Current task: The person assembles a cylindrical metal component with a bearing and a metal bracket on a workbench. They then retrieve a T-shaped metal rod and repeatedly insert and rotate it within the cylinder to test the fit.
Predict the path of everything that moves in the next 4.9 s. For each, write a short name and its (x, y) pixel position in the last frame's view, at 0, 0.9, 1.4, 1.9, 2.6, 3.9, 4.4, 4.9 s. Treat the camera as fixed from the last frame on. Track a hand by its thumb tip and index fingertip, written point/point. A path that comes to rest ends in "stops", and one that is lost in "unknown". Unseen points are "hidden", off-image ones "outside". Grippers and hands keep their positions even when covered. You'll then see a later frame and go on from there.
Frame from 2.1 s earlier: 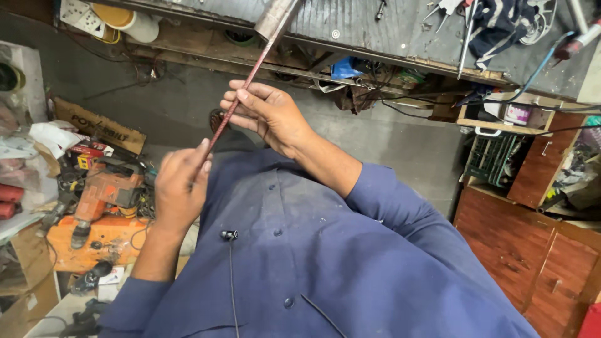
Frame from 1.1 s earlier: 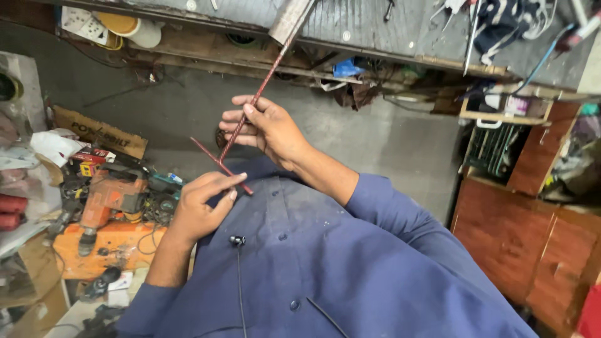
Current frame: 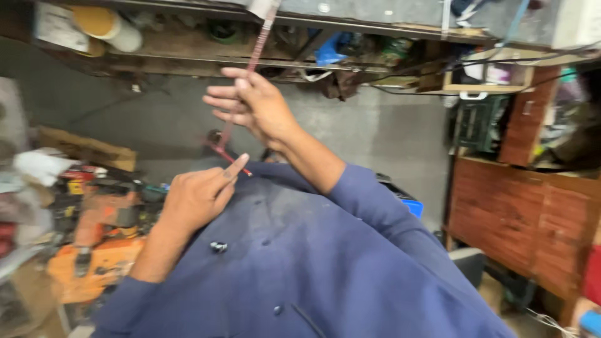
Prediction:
red T-shaped metal rod: (248, 75) (245, 80) (252, 82) (247, 89) (249, 94) (260, 90) stops
left hand: (231, 186)/(243, 160) (258, 178)/(268, 160) (249, 191)/(260, 166) (200, 165)/(199, 133) (246, 199)/(255, 161) (224, 148)/(241, 150) (223, 150)/(236, 154) (219, 176)/(220, 155)
right hand: (239, 79)/(224, 70) (234, 89)/(227, 90) (244, 88)/(229, 92) (241, 90)/(229, 88) (248, 81)/(233, 75) (252, 67)/(258, 94) (252, 67)/(257, 94) (255, 63)/(261, 91)

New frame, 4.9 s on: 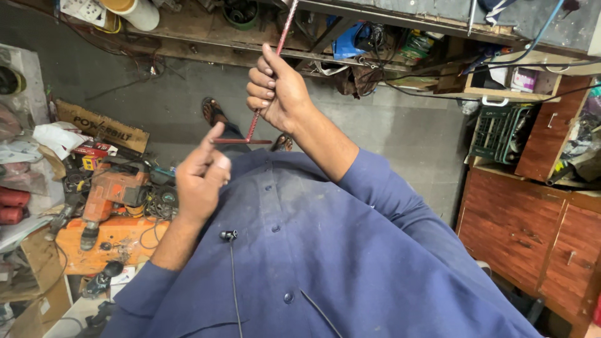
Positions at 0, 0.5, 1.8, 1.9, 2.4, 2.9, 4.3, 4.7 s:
red T-shaped metal rod: (270, 75) (273, 73) (274, 78) (275, 76) (270, 72) (290, 71) (311, 71) (312, 71)
left hand: (222, 156)/(225, 135) (231, 138)/(233, 106) (249, 170)/(258, 130) (259, 177)/(275, 143) (249, 137)/(240, 105) (252, 120)/(263, 88) (316, 28)/(317, 9) (318, 31)/(316, 13)
right hand: (268, 43)/(272, 74) (271, 36)/(275, 65) (276, 15)/(279, 45) (276, 13)/(278, 43) (272, 4)/(271, 33) (280, 104)/(275, 83) (315, 153)/(314, 145) (306, 155)/(298, 150)

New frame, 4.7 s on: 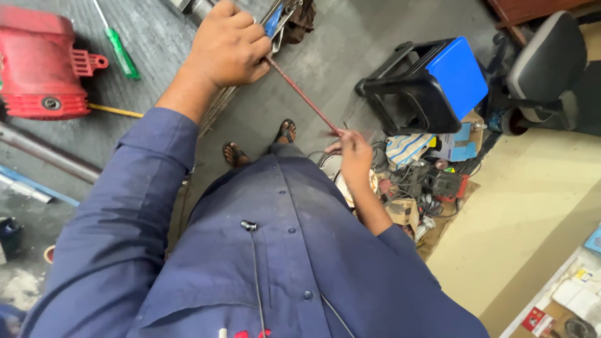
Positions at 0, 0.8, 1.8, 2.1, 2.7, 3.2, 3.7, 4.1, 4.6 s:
red T-shaped metal rod: (289, 83) (295, 84) (291, 87) (290, 81) (289, 75) (325, 83) (375, 4) outside outside
grey metal housing with steel cylinder: (195, 5) hidden hidden (197, 10) (197, 2) outside outside outside outside
left hand: (266, 59)/(253, 53) (265, 58)/(261, 50) (268, 63)/(255, 52) (270, 52)/(257, 50) (274, 50)/(262, 48) (227, 51)/outside outside (198, 3)/outside outside
right hand: (348, 133)/(337, 133) (351, 131)/(357, 121) (319, 122)/(331, 121) (321, 122)/(335, 133) (335, 108)/(336, 134) (368, 128)/(358, 147) (419, 54)/(408, 76) (417, 16)/(411, 39) (407, 4)/(404, 30)

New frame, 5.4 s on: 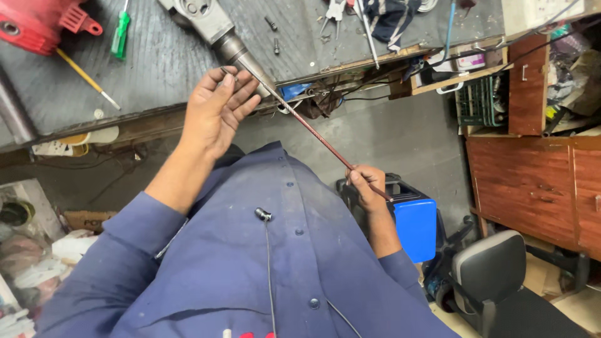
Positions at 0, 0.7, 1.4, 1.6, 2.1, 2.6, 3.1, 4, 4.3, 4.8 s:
red T-shaped metal rod: (305, 124) (296, 127) (296, 129) (290, 132) (277, 132) (276, 142) (284, 129) (281, 139) (284, 144) (286, 146)
small black bolt: (225, 71) (219, 62) (226, 57) (221, 58) hidden hidden hidden hidden hidden hidden
left hand: (230, 77)/(234, 70) (223, 70)/(229, 64) (220, 58)/(221, 60) (216, 61)/(217, 63) (214, 63)/(217, 65) (214, 62)/(217, 68) (293, 145)/(303, 140) (286, 139)/(292, 146) stops
right hand: (353, 174)/(350, 183) (348, 173)/(352, 183) (332, 174)/(345, 180) (326, 178)/(338, 183) (313, 188)/(323, 189) (308, 196)/(316, 198) (346, 172)/(315, 175) (332, 196)/(325, 197) (324, 202)/(322, 202) (320, 200)/(340, 195)

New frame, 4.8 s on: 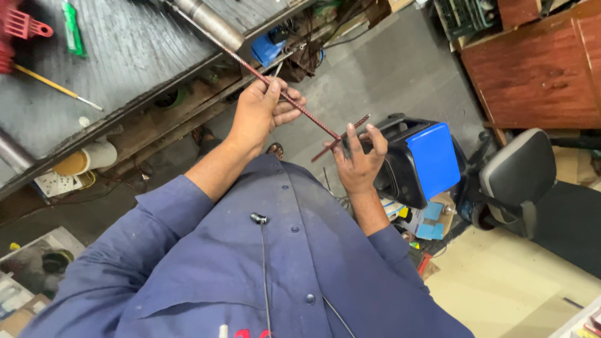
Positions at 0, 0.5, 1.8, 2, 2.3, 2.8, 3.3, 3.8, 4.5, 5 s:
right hand: (332, 139)/(350, 124) (338, 131)/(327, 140) (321, 147)/(338, 129) (322, 145)/(332, 134) (344, 130)/(332, 150) (343, 129)/(338, 138) (333, 143)/(332, 130) (344, 128)/(340, 131) (338, 135)/(330, 134) (329, 138)/(335, 122)

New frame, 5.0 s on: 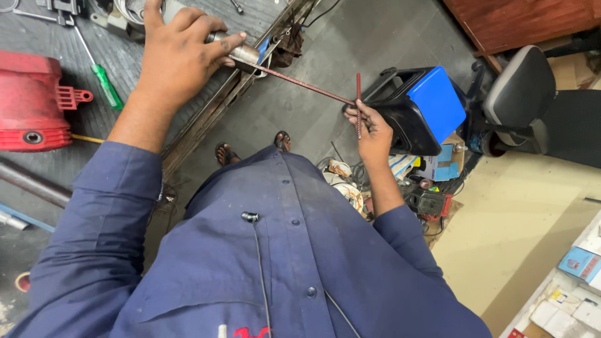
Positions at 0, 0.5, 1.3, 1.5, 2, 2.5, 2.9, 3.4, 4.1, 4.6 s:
red T-shaped metal rod: (296, 82) (297, 86) (286, 89) (286, 87) (282, 90) (292, 90) stops
left hand: (223, 64)/(233, 44) (261, 69)/(268, 49) (248, 58)/(247, 52) (245, 70)/(243, 49) (246, 53)/(241, 50) (255, 55)/(248, 54) stops
right hand: (356, 113)/(357, 97) (357, 118)/(359, 110) (349, 125)/(347, 109) (352, 122)/(349, 111) (341, 123)/(341, 106) (351, 103)/(350, 103) (343, 115)/(345, 102) (349, 120)/(350, 98) (349, 103)/(335, 115) (349, 108)/(340, 113)

